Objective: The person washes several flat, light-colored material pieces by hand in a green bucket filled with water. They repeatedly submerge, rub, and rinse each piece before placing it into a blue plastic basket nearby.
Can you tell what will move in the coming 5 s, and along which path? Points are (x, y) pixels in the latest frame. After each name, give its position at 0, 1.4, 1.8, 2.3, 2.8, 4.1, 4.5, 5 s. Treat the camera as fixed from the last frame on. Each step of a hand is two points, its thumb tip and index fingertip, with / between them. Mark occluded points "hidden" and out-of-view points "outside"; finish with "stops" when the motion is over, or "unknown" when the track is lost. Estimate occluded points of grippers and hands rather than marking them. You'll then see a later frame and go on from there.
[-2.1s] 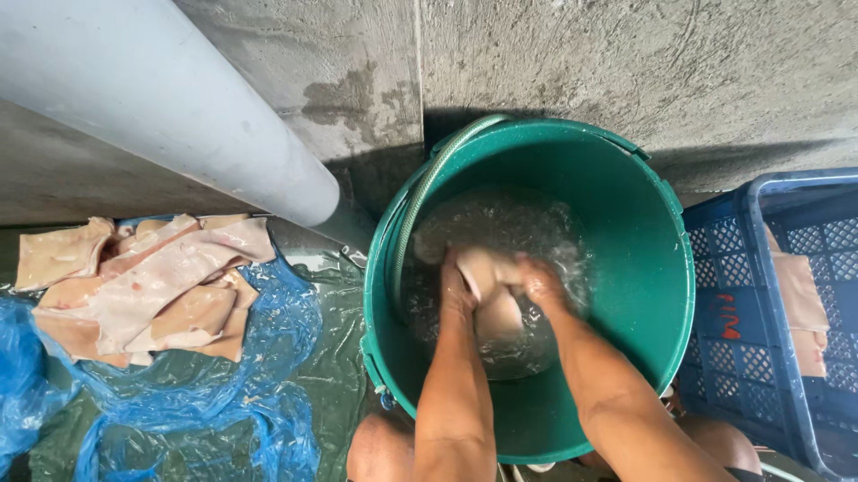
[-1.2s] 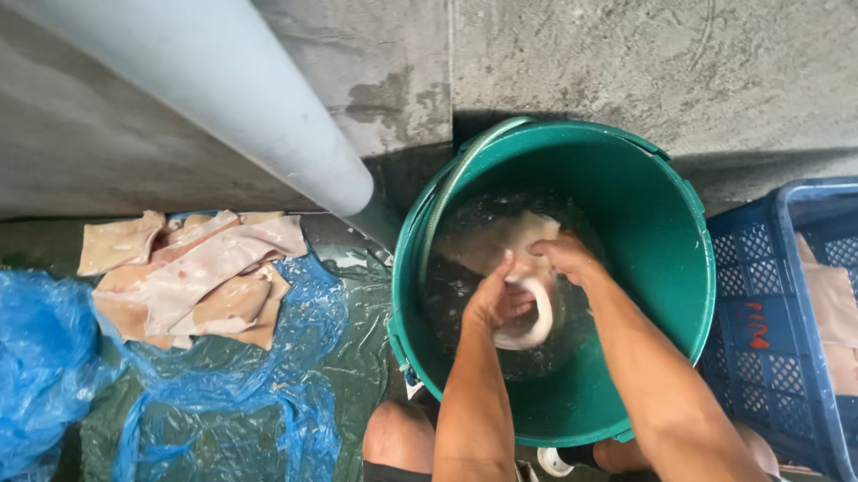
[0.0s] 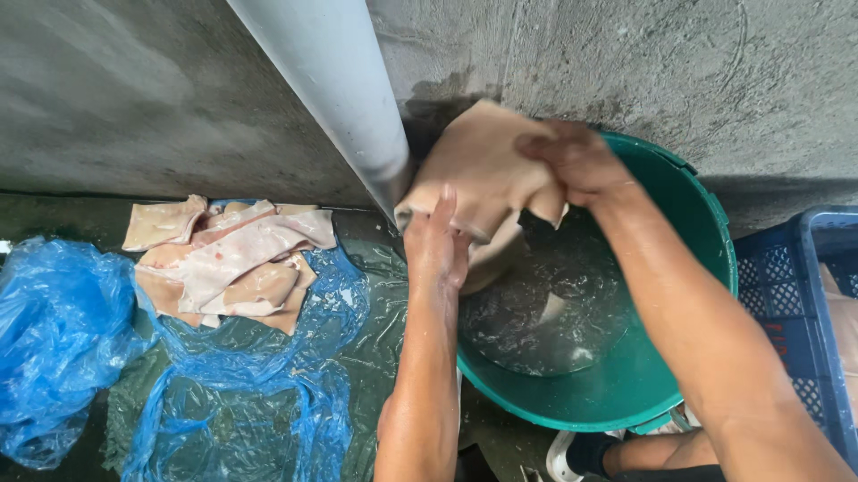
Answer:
pale pork skin piece with notched edge: (480, 174) (474, 209) stops
small pale pork skin piece: (551, 308) (530, 283) (551, 234) (501, 279) (503, 272) (539, 286) (519, 263) (515, 281)
left hand: (449, 191)/(445, 181) (540, 289)/(519, 270) (545, 252)/(546, 248) (512, 270)/(521, 273) (493, 259)/(518, 257) (531, 271)/(540, 282) (507, 267)/(509, 270) (535, 287)/(525, 284)
right hand: (519, 143)/(524, 141) (534, 297)/(532, 288) (582, 201)/(575, 209) (530, 267)/(525, 264) (512, 277)/(515, 267) (558, 302)/(557, 300) (492, 271)/(496, 248) (532, 295)/(543, 287)

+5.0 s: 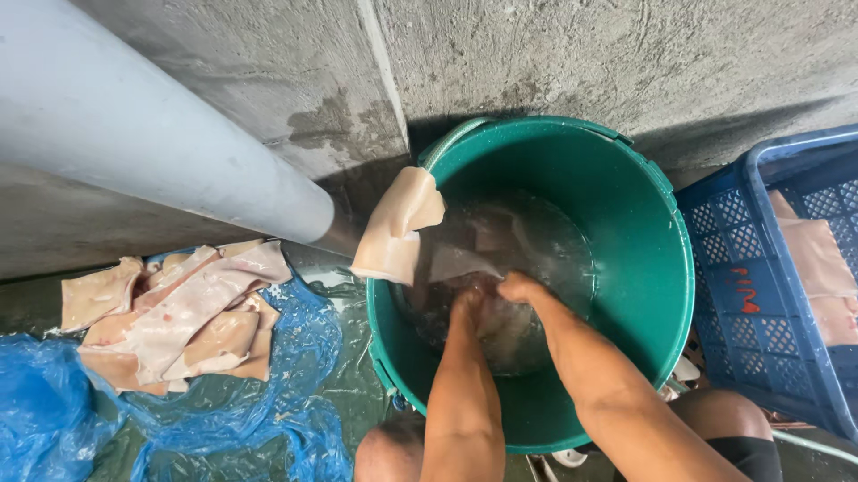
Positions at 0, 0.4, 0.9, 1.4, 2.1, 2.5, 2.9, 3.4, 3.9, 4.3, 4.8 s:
pale pork skin piece with notched edge: (399, 225) (399, 225) (399, 225) (399, 225) (379, 239) (379, 239) (379, 238) (593, 338) (584, 287) (569, 315) (650, 369)
small pale pork skin piece: (469, 274) (508, 242) (498, 270) (484, 280) (488, 278) (491, 270) (493, 264) (446, 244) (553, 243) (574, 284) (717, 345)
left hand: (491, 277)/(482, 275) (480, 248)/(452, 217) (490, 299)/(449, 227) (496, 306)/(488, 267) (499, 292)/(494, 270) (498, 293)/(492, 268) (494, 285)/(484, 260) (456, 253)/(446, 229) (559, 353)/(536, 259) (579, 350)/(570, 274) (689, 397)/(679, 322)
right hand: (491, 285)/(502, 272) (543, 217)/(536, 195) (528, 289)/(524, 266) (529, 300)/(541, 283) (412, 234)/(346, 206) (393, 213)/(385, 205) (421, 214)/(390, 194) outside/(789, 309) (632, 297)/(627, 273) (645, 383)/(597, 249) (786, 423)/(781, 331)

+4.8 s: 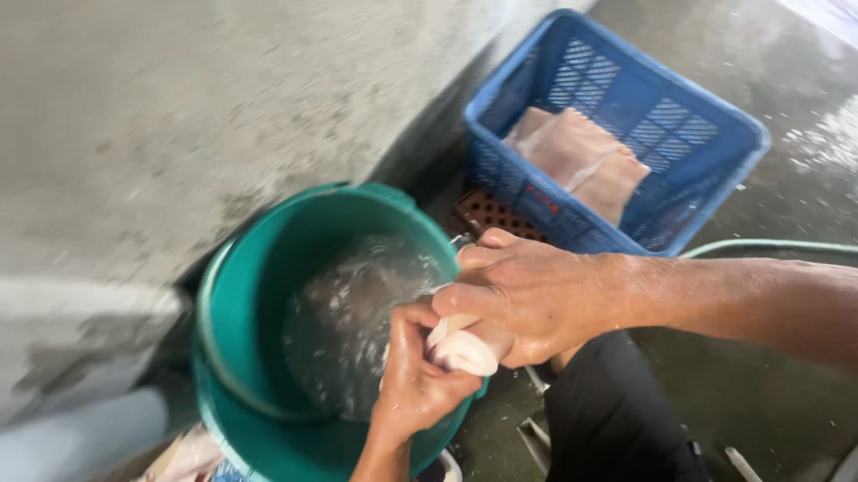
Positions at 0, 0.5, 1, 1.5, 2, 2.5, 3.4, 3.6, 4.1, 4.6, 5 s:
pale pork skin piece with notched edge: (466, 345) (674, 250) (680, 211) (623, 244) (648, 235) (649, 204) stops
small pale pork skin piece: (449, 325) (690, 174) (678, 168) hidden hidden hidden hidden hidden hidden hidden hidden
pork skin piece with red number stamp: hidden hidden hidden hidden hidden hidden hidden hidden (390, 310) (369, 337) (394, 349)
left hand: (478, 361)/(437, 314) (633, 273)/(634, 149) (660, 216)/(665, 186) (600, 237)/(602, 212) (669, 218)/(646, 158) (617, 190)/(599, 122) (328, 381)/(278, 361) (341, 387)/(303, 361) (324, 391)/(292, 368) (332, 353)/(356, 340) (361, 355)/(361, 364)
right hand: (503, 358)/(440, 313) (788, 232)/(801, 143) (768, 178)/(767, 118) (677, 199)/(679, 178) (681, 197)/(682, 160) (619, 186)/(658, 136) (351, 280)/(368, 236) (379, 294)/(391, 260) (384, 311)/(385, 298) (344, 305)/(341, 301) (387, 326)/(390, 319)

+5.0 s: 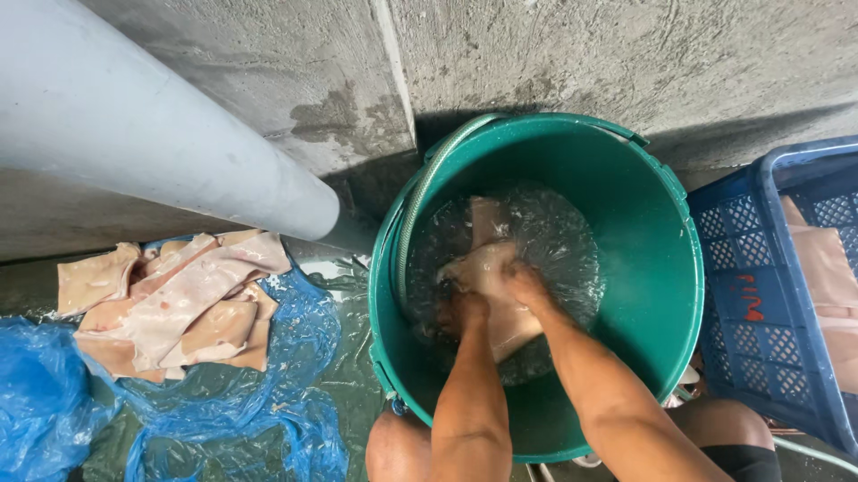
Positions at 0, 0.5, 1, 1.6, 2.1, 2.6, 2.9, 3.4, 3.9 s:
pork skin piece with red number stamp: (496, 295) (507, 304) (504, 318) (499, 262) (525, 297) (495, 317) (496, 339) (518, 316) (504, 274)
left hand: (469, 278)/(456, 286) (498, 287)/(491, 290) (506, 298)/(500, 300) (513, 295)/(504, 293) (509, 282)/(506, 289) (503, 292)/(503, 297) (516, 301)/(513, 307) (501, 291)/(499, 299) (455, 264)/(480, 260)
right hand: (506, 271)/(507, 268) (526, 308)/(533, 294) (487, 263)/(487, 252) (538, 290)/(527, 293) (542, 196)/(559, 188) (493, 263)/(499, 255) (456, 308)/(450, 302) (537, 299)/(530, 286) (547, 278)/(540, 274)

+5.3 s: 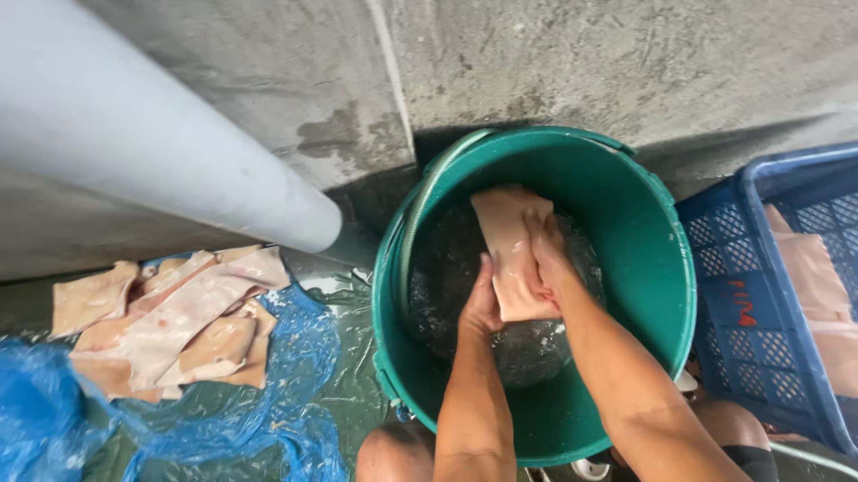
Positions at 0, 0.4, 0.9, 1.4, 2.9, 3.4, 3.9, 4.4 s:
pork skin piece with red number stamp: (516, 254) (525, 282) (451, 242) (380, 247) (396, 251) stops
pale rectangular pork skin piece: hidden hidden hidden (502, 316) (498, 320) (496, 319) (497, 279) (501, 265)
left hand: (490, 257)/(525, 261) (521, 273)/(522, 275) (459, 291)/(471, 274) (354, 244)/(362, 240) (505, 301)/(502, 315) (482, 278)/(486, 288) (501, 265)/(500, 274) (464, 260)/(442, 250)
right hand: (525, 248)/(536, 225) (532, 268)/(532, 243) (467, 192)/(463, 155) (421, 241)/(428, 190) (538, 292)/(535, 305) (493, 273)/(487, 274) (509, 282)/(506, 274) (544, 280)/(540, 260)

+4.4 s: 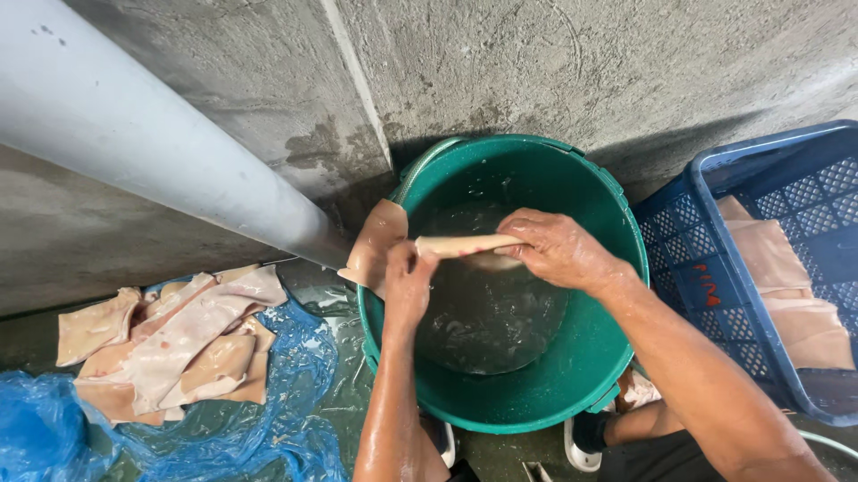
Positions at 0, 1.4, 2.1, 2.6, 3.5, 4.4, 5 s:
pork skin piece with red number stamp: (375, 246) (367, 270) (369, 252) (517, 340) (537, 288) (709, 319) outside
pale rectangular pork skin piece: (469, 246) (478, 287) (480, 284) (464, 249) (485, 264) (689, 250) outside
left hand: (440, 249)/(423, 244) (471, 292)/(463, 280) (479, 287)/(470, 270) (462, 263)/(455, 245) (486, 259)/(511, 259) (645, 356)/(647, 319) outside
right hand: (503, 253)/(499, 238) (379, 252)/(366, 237) (411, 247)/(402, 242) (670, 370)/(617, 289) (549, 256)/(558, 257) outside/(857, 282) outside

